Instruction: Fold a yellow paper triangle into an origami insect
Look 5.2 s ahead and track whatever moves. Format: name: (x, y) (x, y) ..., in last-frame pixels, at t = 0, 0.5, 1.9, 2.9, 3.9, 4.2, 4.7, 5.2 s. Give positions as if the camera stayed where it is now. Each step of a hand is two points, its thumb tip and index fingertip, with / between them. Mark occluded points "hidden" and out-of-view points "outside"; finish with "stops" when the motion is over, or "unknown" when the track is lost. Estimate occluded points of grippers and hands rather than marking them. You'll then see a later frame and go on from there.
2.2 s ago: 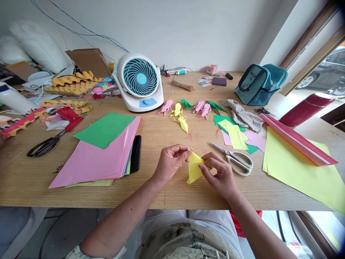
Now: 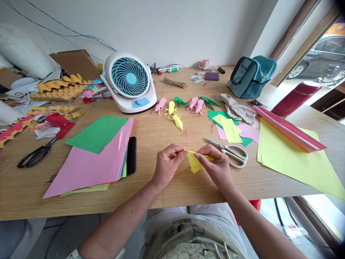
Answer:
folded yellow paper triangle: (196, 160) (197, 157) (196, 147) (198, 150) (196, 151) (196, 152) (193, 149) (192, 150)
left hand: (189, 151)/(191, 152) (187, 153)/(189, 151) (181, 153)/(182, 157) (183, 155)/(184, 160) (186, 154)/(189, 156) (183, 152)/(188, 153) stops
right hand: (196, 154)/(198, 160) (196, 156)/(198, 159) (190, 152)/(192, 139) (194, 154)/(199, 153) (192, 155)/(193, 154) (191, 154)/(191, 151) (192, 152)/(192, 147) (193, 151)/(192, 150)

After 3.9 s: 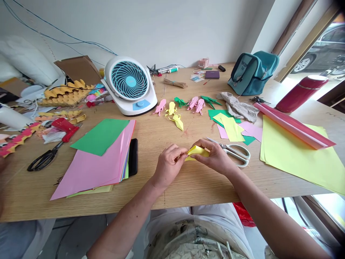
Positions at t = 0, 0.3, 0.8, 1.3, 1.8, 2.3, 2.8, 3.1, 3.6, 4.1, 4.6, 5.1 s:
folded yellow paper triangle: (196, 151) (196, 151) (193, 149) (192, 150) (190, 151) (189, 151) (187, 152) (186, 151) (186, 152) (183, 148) (178, 142) (174, 140)
white-handled scissors: (232, 152) (232, 152) (232, 152) (232, 152) (232, 152) (232, 152) (232, 152) (232, 152) (232, 152) (232, 152) (228, 150) (202, 191)
left hand: (186, 155)/(189, 156) (183, 153)/(188, 153) (181, 152)/(187, 151) (183, 153)/(188, 151) (184, 154)/(191, 151) (185, 155)/(191, 153) (186, 156)/(192, 152) (185, 155)/(190, 153) (185, 155)/(191, 152) (182, 154)/(187, 150) (178, 149)/(181, 146) (173, 147)/(178, 145)
right hand: (192, 156)/(193, 154) (192, 154)/(191, 151) (192, 152)/(191, 147) (193, 151)/(192, 150) (192, 153)/(191, 150) (192, 155)/(190, 150) (191, 155)/(190, 149) (191, 155)/(190, 149) (191, 154)/(190, 150) (206, 150)/(205, 144) (229, 154)/(236, 156) (205, 186)/(195, 204)

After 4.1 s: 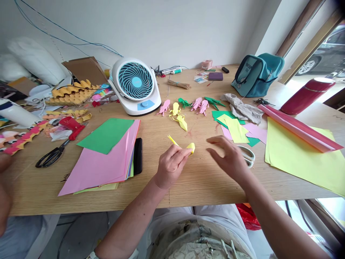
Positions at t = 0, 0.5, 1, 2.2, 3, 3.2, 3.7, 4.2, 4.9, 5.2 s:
folded yellow paper triangle: (189, 147) (184, 142) (180, 139) (181, 140) (185, 144) (188, 146) (195, 155) (195, 157) (196, 158) (196, 159)
white-handled scissors: (238, 153) (233, 151) (209, 190) (201, 189) (229, 159) (233, 151) (240, 155) stops
left hand: (188, 153)/(193, 150) (183, 148)/(187, 146) (179, 146)/(183, 145) (182, 149)/(186, 146) (180, 147)/(188, 141) (182, 148)/(190, 143) (191, 154)/(196, 154) (192, 154)/(196, 158) stops
right hand: (211, 150)/(210, 145) (233, 155)/(240, 157) (212, 186)/(200, 203) (206, 183)/(192, 197) (227, 164)/(230, 166) (236, 156)/(241, 159) (197, 153)/(195, 152) (198, 155)/(200, 156) (199, 158)/(201, 159) (199, 159)/(201, 159)

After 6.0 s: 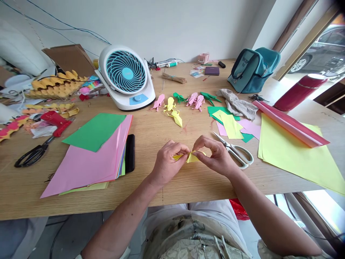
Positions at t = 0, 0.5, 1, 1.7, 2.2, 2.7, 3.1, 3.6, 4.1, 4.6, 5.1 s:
folded yellow paper triangle: (191, 156) (193, 154) (182, 145) (192, 148) (190, 145) (199, 146) (197, 148) (189, 140) (188, 138) (185, 136) (179, 132)
left hand: (185, 153)/(189, 155) (190, 154)/(190, 156) (176, 139)/(171, 141) (187, 145)/(178, 145) (185, 143)/(177, 145) (192, 147)/(183, 150) (192, 148)/(184, 149) (183, 142)/(176, 144) (183, 142)/(176, 145) (186, 145)/(179, 146) (181, 142)/(176, 143)
right hand: (193, 153)/(195, 155) (193, 153)/(195, 155) (200, 143)/(196, 133) (195, 144)/(196, 144) (191, 147)/(189, 139) (191, 145)/(193, 146) (193, 143)/(197, 145) (183, 153)/(185, 153) (182, 153)/(183, 157) (180, 155)/(186, 161) (182, 158)/(187, 163)

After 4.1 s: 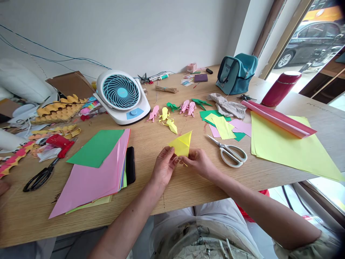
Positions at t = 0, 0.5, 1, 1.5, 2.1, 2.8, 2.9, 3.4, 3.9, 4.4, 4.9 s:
folded yellow paper triangle: (182, 144) (179, 143) (173, 140) (173, 140) (172, 139) (176, 142) (177, 143) (184, 148) (189, 150) (185, 155) (186, 156)
left hand: (177, 149)/(172, 152) (180, 151)/(175, 153) (175, 149)/(171, 150) (175, 148)/(172, 150) (175, 148)/(171, 152) (183, 154)/(178, 152) (182, 154)/(177, 153) (187, 157)/(182, 150) (188, 157)/(183, 152) (186, 156)/(182, 158) (187, 158)/(186, 153)
right hand: (178, 159)/(180, 163) (176, 161)/(183, 166) (178, 164)/(184, 168) (177, 164)/(182, 169) (178, 161)/(180, 168) (177, 161)/(181, 166) (177, 162)/(182, 167) (182, 154)/(180, 149) (183, 152)/(182, 153) (182, 158)/(190, 163) (183, 158)/(191, 163)

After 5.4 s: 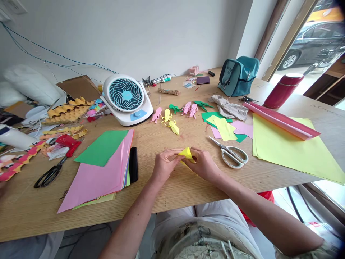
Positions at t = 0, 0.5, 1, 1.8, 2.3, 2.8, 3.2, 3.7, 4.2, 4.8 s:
folded yellow paper triangle: (187, 155) (187, 157) (187, 158) (187, 158) (187, 157) (189, 157) (184, 157) (192, 155) (195, 153) (196, 152)
left hand: (187, 157)/(186, 153) (187, 157)/(189, 154) (186, 155)/(189, 154) (187, 152)/(191, 152) (183, 150)/(190, 150) (189, 143)/(192, 142) (174, 134)/(181, 137) (189, 150)/(185, 155) (183, 144)/(189, 147) (188, 149)/(186, 153)
right hand: (184, 159)/(189, 164) (185, 159)/(191, 164) (184, 160)/(189, 164) (184, 160)/(187, 163) (184, 160)/(187, 163) (184, 159)/(193, 163) (183, 162)/(189, 164) (187, 150)/(187, 150) (193, 143)/(195, 146) (189, 151)/(192, 150)

